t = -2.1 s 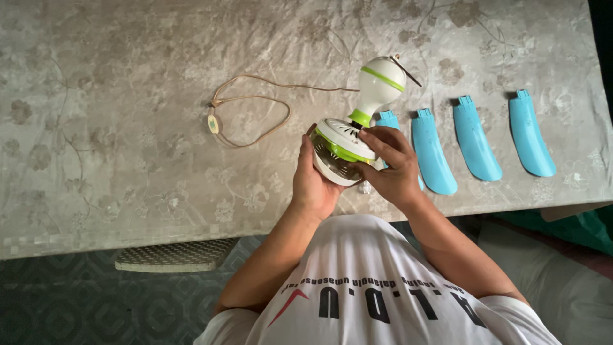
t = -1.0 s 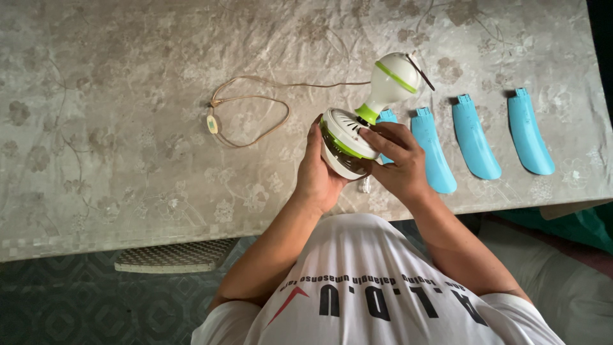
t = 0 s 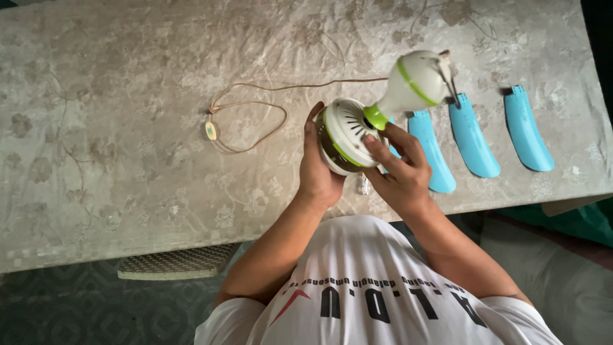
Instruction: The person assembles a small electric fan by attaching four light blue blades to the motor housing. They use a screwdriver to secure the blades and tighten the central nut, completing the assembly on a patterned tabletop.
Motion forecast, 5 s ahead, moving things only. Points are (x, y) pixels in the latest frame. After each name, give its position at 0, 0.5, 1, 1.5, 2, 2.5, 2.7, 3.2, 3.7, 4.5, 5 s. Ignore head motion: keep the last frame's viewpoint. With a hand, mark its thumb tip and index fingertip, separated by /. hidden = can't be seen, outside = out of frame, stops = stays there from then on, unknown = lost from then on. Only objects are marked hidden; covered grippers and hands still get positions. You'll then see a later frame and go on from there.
white and green fan motor housing with cord: (373, 119) (369, 122) (369, 120) (369, 120) (373, 122) (362, 128) (350, 128) (308, 167) (291, 182) (347, 192) (353, 199)
left hand: (307, 123)/(325, 102) (311, 122)/(327, 103) (311, 120)/(329, 102) (310, 122)/(330, 104) (312, 124)/(327, 105) (332, 135)/(324, 104) (318, 141)/(318, 111) (294, 152)/(318, 141) (280, 162)/(300, 138) (316, 165)/(328, 145) (323, 170)/(335, 150)
right hand: (366, 157)/(367, 136) (365, 163)/(363, 137) (368, 166)/(363, 139) (367, 167)/(362, 140) (367, 169)/(362, 144) (357, 182)/(349, 154) (355, 185)/(352, 157) (338, 175)/(336, 152) (323, 187)/(331, 152) (390, 167)/(373, 150) (375, 183)/(374, 162)

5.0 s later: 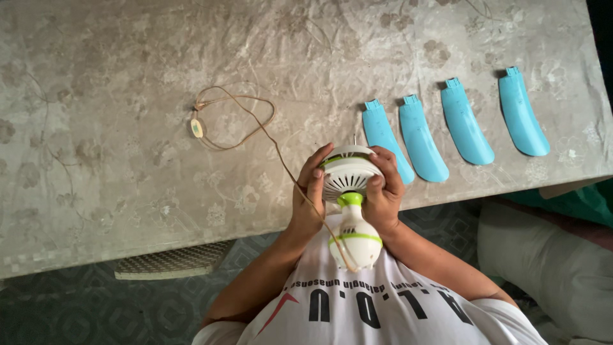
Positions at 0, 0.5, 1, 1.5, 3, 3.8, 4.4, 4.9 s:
white and green fan motor housing with cord: (351, 197) (357, 198) (347, 198) (318, 189) (292, 152) (307, 151) (321, 155) (310, 157)
left hand: (318, 170)/(330, 148) (334, 174)/(336, 152) (325, 169)/(323, 154) (296, 153)/(309, 145) (297, 174)/(290, 126) (325, 146)/(324, 128) (334, 151)/(335, 132) (324, 151)/(326, 135)
right hand: (373, 179)/(371, 157) (376, 171)/(373, 156) (362, 166)/(363, 149) (336, 172)/(342, 141) (312, 156)/(322, 120) (367, 148)/(352, 123) (367, 179)/(364, 129) (357, 180)/(353, 134)

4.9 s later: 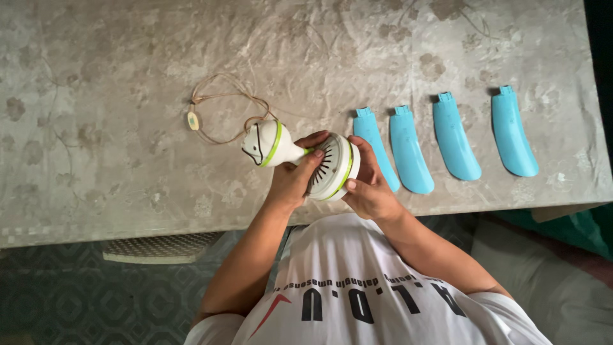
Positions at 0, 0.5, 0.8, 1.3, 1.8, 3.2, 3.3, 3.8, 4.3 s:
white and green fan motor housing with cord: (305, 157) (301, 157) (302, 155) (303, 151) (303, 152) (326, 146) (341, 135) (348, 121) (349, 123)
left hand: (319, 153)/(323, 136) (315, 150)/(320, 138) (316, 146)/(320, 136) (316, 143)/(322, 137) (317, 146)/(323, 137) (318, 178)/(306, 128) (306, 167)/(299, 122) (320, 182)/(307, 118) (333, 187)/(311, 132)
right hand: (348, 184)/(349, 138) (340, 187)/(344, 141) (340, 185)/(343, 137) (332, 190)/(344, 135) (332, 190)/(343, 134) (364, 156)/(349, 132) (375, 147)/(346, 134) (384, 129)/(339, 132) (381, 129)/(353, 118)

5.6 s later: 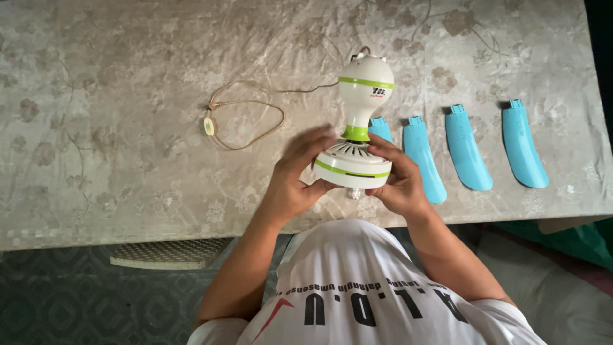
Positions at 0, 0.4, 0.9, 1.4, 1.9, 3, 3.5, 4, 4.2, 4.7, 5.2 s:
white and green fan motor housing with cord: (357, 131) (357, 130) (378, 128) (333, 132) (321, 134) (307, 135) (307, 157) (313, 176) (322, 189) (330, 183) (332, 184)
small yellow screwdriver: (354, 193) (354, 193) (354, 193) (354, 193) (354, 193) (354, 193) (353, 179) (353, 170) (367, 170) (368, 185) (361, 186)
left hand: (343, 184)/(335, 141) (352, 176)/(349, 145) (378, 173)/(378, 141) (348, 176)/(331, 144) (326, 179)/(310, 146) (288, 136)/(301, 128) (296, 146)/(303, 136) (299, 159)/(299, 148) (315, 175)/(314, 164) (324, 170)/(319, 161) (325, 170)/(319, 160)
right hand: (368, 193)/(369, 147) (361, 185)/(366, 145) (387, 176)/(387, 138) (361, 172)/(352, 136) (346, 171)/(341, 137) (296, 180)/(305, 144) (326, 151)/(335, 136) (347, 194)/(353, 174) (374, 185)/(377, 170) (373, 194)/(376, 184) (364, 194)/(369, 188)

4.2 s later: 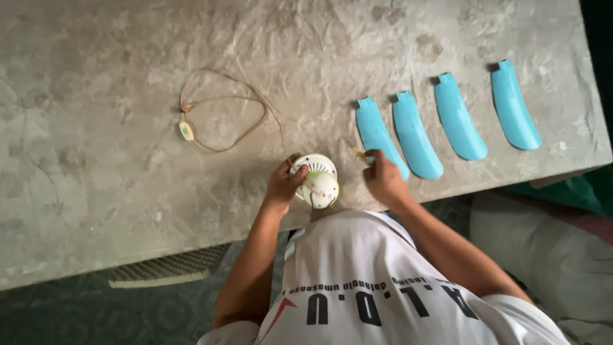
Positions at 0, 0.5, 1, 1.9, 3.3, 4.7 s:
white and green fan motor housing with cord: (316, 181) (323, 173) (326, 174) (324, 171) (337, 162) (339, 165)
small yellow screwdriver: (360, 154) (363, 173) (356, 174) (352, 172) (365, 163) (371, 167)
left hand: (306, 168)/(304, 156) (314, 160)/(308, 152) (316, 161)/(308, 151) (321, 189)/(318, 165) (337, 177)/(332, 149) (336, 180)/(335, 153)
right hand: (369, 169)/(370, 153) (370, 181)/(371, 170) (361, 182)/(365, 175) (351, 175)/(355, 164) (366, 163)/(382, 155) (375, 170)/(383, 166)

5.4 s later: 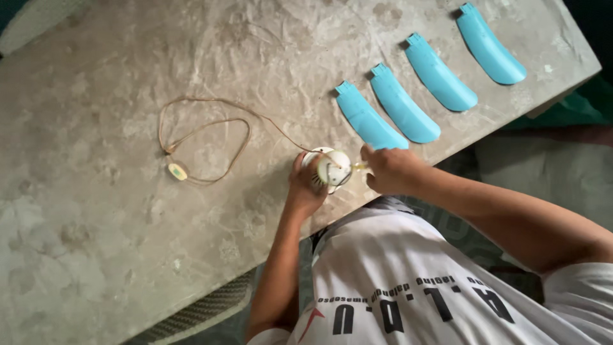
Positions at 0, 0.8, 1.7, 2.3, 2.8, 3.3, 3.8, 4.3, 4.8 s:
white and green fan motor housing with cord: (328, 170) (325, 170) (323, 165) (329, 161) (331, 160) (338, 161) (338, 160) (336, 162) (332, 160)
small yellow screwdriver: (359, 168) (353, 163) (348, 159) (353, 155) (354, 158) (359, 155) (358, 153) (362, 151) (350, 158)
left hand: (327, 183)/(320, 155) (311, 163)/(298, 149) (319, 159)/(304, 137) (321, 160)/(308, 137) (325, 155)/(315, 133) (328, 158)/(317, 134) (328, 159)/(316, 135) (329, 160)/(312, 137) (327, 153)/(312, 137)
right hand: (372, 178)/(367, 160) (362, 165)/(364, 168) (351, 170)/(357, 166) (360, 163)/(363, 162) (358, 162)/(359, 163) (362, 159)/(363, 159) (360, 154)/(363, 157) (368, 156)/(374, 150) (357, 166)/(360, 157)

